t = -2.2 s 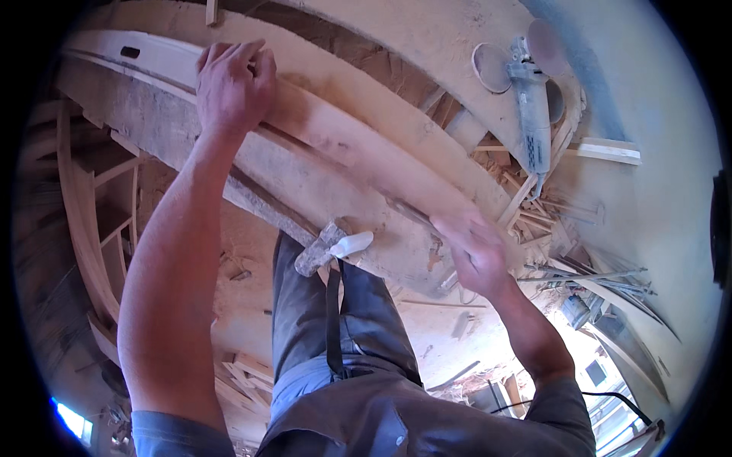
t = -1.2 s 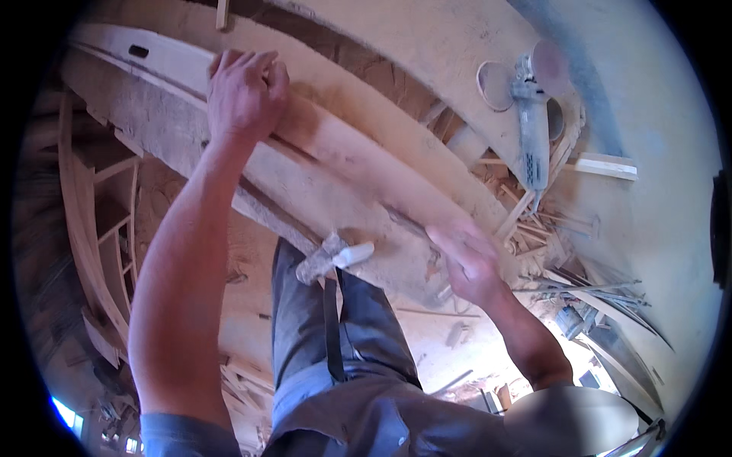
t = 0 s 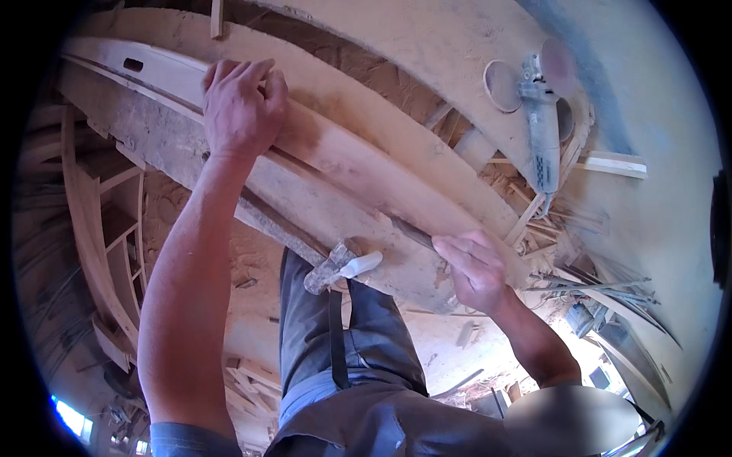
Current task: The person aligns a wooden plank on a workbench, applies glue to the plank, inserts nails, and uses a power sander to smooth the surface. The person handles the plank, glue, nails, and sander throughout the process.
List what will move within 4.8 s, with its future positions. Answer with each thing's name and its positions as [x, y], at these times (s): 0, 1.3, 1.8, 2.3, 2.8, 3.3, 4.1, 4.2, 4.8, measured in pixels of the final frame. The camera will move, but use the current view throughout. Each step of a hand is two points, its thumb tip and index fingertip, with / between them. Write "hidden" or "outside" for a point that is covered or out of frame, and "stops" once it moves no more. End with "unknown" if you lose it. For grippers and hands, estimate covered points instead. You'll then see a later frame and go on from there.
flat metal plane blade: [421, 236] [416, 232] [395, 221] [396, 226] [416, 227] [426, 232] [410, 221] [411, 228] [386, 215]
right hand: [454, 251]/[436, 237] [444, 255]/[433, 236] [426, 255]/[417, 228] [433, 253]/[421, 229] [452, 253]/[434, 235] [460, 247]/[436, 231] [453, 248]/[431, 230] [452, 249]/[432, 235] [423, 250]/[409, 227]

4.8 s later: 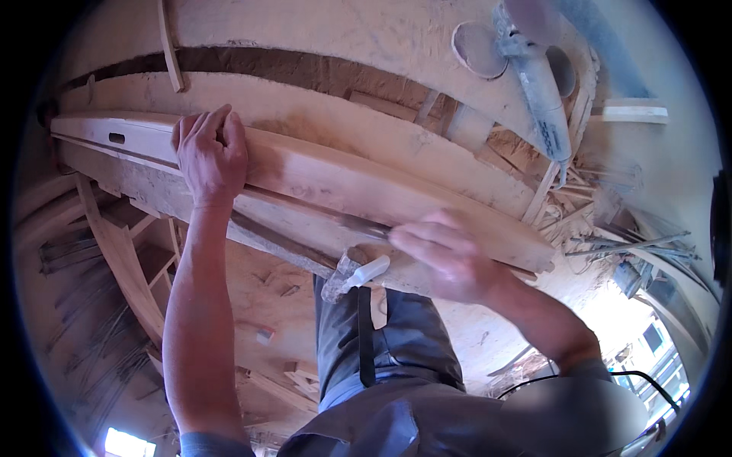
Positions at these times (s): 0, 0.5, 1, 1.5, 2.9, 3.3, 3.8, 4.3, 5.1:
flat metal plane blade: [376, 230] [379, 227] [436, 246] [410, 236] [448, 271] stops
small white glue bottle: [369, 271] [369, 271] [369, 271] [369, 271] [381, 265] [446, 98] [402, 4] outside outside
power sander with orange disc: [538, 91] [538, 91] [538, 91] [538, 91] [538, 91] [538, 91] [538, 91] [538, 91] [528, 72]
left hand: [231, 113]/[226, 106] [232, 119]/[230, 112] [229, 114]/[227, 108] [230, 112]/[229, 106] [215, 181]/[203, 157] [222, 97]/[217, 84] [222, 116]/[215, 105] [208, 111]/[202, 104] [206, 103]/[202, 95]
right hand: [426, 256]/[401, 238] [430, 260]/[410, 242] [475, 266]/[459, 252] [450, 253]/[430, 238] [381, 262]/[381, 246] [431, 107]/[455, 91] [399, 13]/[408, 5] [521, 78]/[547, 41] [551, 124]/[557, 108]

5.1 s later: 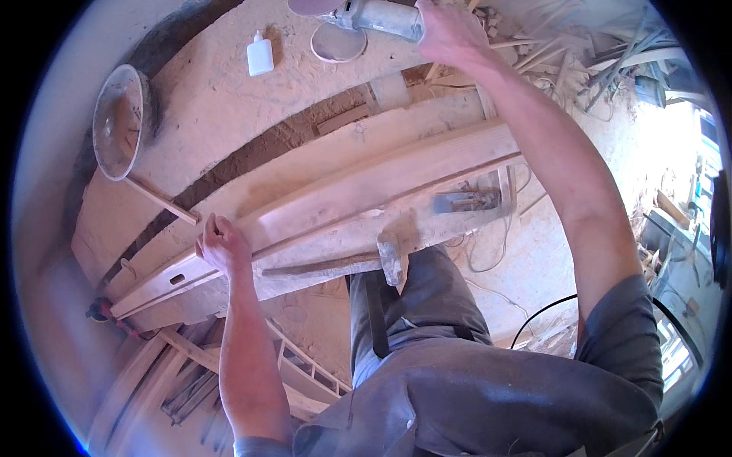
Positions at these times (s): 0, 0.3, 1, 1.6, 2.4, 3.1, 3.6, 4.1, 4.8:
power sander with orange disc: [384, 17] [396, 20] [474, 57] [484, 293] [430, 279] [382, 267] [371, 252] [384, 247] [425, 244]
left hand: [219, 218]/[213, 215] [220, 213]/[216, 210] [223, 211]/[217, 208] [433, 316]/[434, 299] [414, 297]/[437, 283] [406, 310]/[413, 283] [409, 289]/[410, 272] [422, 288]/[421, 272] [454, 286]/[452, 271]
right hand: [431, 34]/[426, 19] [435, 44]/[432, 20] [525, 83]/[516, 53] [480, 348]/[470, 319] [430, 343]/[423, 312] [393, 328]/[395, 293] [384, 313]/[391, 277] [392, 313]/[402, 273] [413, 313]/[422, 280]

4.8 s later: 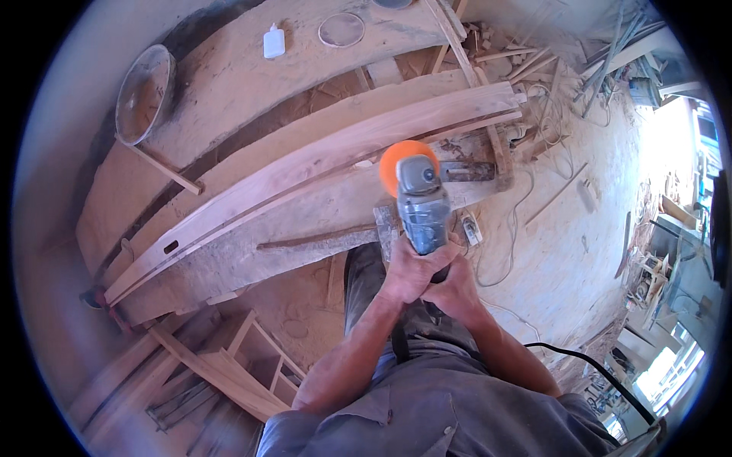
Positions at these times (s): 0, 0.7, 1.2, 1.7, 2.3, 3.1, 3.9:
power sander with orange disc: [422, 210] [372, 223] [371, 213] [402, 204] [413, 201] [347, 218] [341, 213]
left hand: [455, 247]/[452, 236] [416, 254]/[417, 242] [415, 247]/[415, 235] [439, 237]/[436, 226] [447, 237]/[444, 225] [393, 244]/[392, 232] [387, 235]/[389, 223]
right hand: [412, 284]/[421, 250] [389, 290]/[399, 250] [388, 288]/[391, 246] [405, 277]/[413, 237] [412, 275]/[420, 238] [378, 283]/[379, 242] [379, 271]/[377, 231]

